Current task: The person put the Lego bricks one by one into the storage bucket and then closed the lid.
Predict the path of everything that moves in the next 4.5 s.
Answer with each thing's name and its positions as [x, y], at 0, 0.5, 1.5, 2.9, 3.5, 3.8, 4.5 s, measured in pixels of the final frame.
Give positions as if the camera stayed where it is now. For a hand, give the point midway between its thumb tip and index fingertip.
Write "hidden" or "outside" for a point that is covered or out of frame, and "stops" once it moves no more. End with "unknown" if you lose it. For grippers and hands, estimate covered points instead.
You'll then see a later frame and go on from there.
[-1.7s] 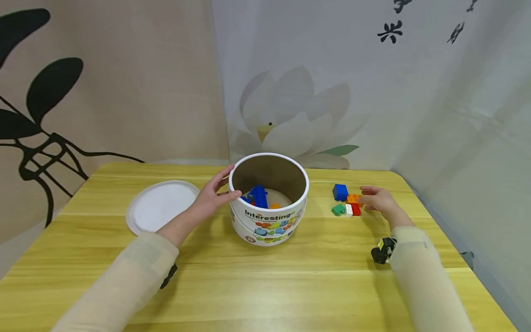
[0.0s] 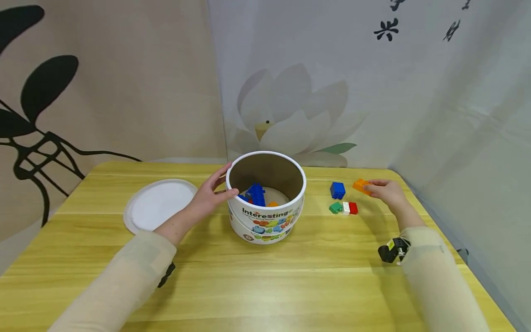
orange Lego brick: [362, 186] [366, 176] [336, 159] hidden hidden hidden hidden
right hand: [360, 183] [363, 173] [332, 157] [316, 158] [336, 177] [335, 181] [331, 189]

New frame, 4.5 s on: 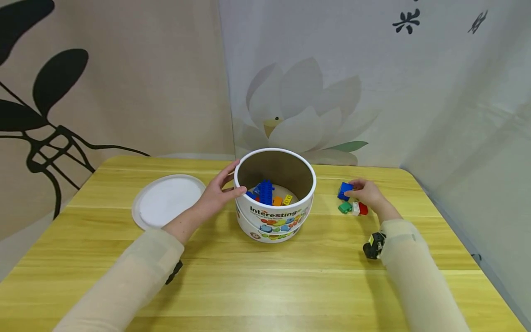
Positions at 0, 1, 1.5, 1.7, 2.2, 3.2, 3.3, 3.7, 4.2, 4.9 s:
blue square Lego brick: [345, 191] [359, 182] [368, 173] [368, 169] [351, 158] [292, 165] [285, 178] hidden hidden hidden
right hand: [341, 188] [357, 176] [366, 167] [365, 163] [348, 152] [290, 158] [291, 157] [319, 154] [357, 179] [356, 208]

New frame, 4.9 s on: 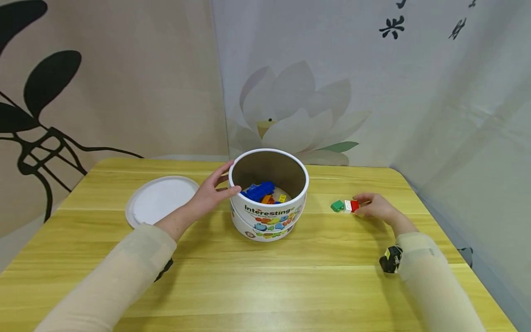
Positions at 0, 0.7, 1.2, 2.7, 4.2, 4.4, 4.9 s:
small red Lego brick: [354, 206] [354, 198] [353, 179] [293, 162] [280, 196] stops
right hand: [348, 206] [348, 199] [347, 180] [289, 163] [341, 201] [341, 205] [345, 201]

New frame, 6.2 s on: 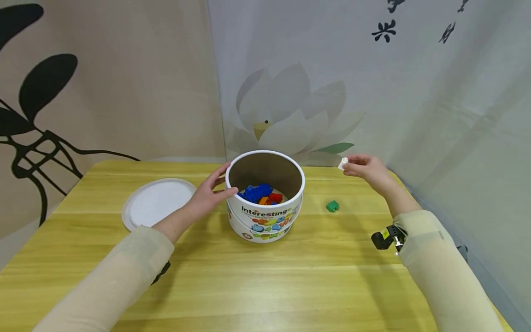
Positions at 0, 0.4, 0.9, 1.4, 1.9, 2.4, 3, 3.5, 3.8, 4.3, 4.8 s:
small white Lego brick: [343, 163] [331, 148] [296, 149] [268, 200] hidden hidden hidden hidden hidden hidden hidden
small green Lego brick: [332, 207] [332, 207] [332, 207] [332, 207] [332, 207] [332, 207] [331, 208] [332, 200] [335, 195] [333, 181] [330, 165]
right hand: [338, 162] [325, 147] [291, 151] [285, 156] [316, 169] [325, 195] [326, 209] [329, 201] [331, 195] [330, 182] [327, 166]

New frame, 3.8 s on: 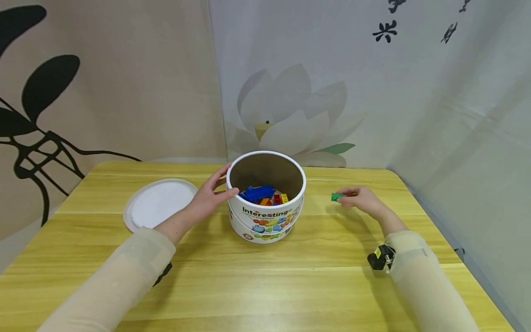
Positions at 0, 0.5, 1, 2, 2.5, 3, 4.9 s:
small green Lego brick: [336, 196] [334, 182] [331, 166] [295, 160] [283, 197] stops
left hand: [229, 176] [230, 176] [230, 176] [229, 176] [230, 176] [185, 156] [121, 199]
right hand: [332, 196] [331, 183] [328, 166] [293, 160] [288, 159] [247, 146] [192, 193]

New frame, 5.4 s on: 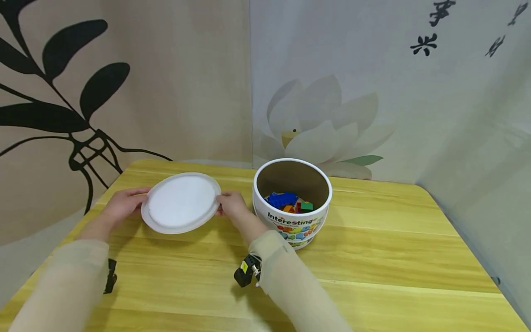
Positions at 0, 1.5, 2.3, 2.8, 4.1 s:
round white bucket lid: [182, 203] [223, 169] [284, 167] [306, 164] hidden
left hand: [146, 192] [180, 157] [238, 153] [260, 159] unknown
right hand: [211, 197] [256, 162] [315, 160] [338, 156] unknown

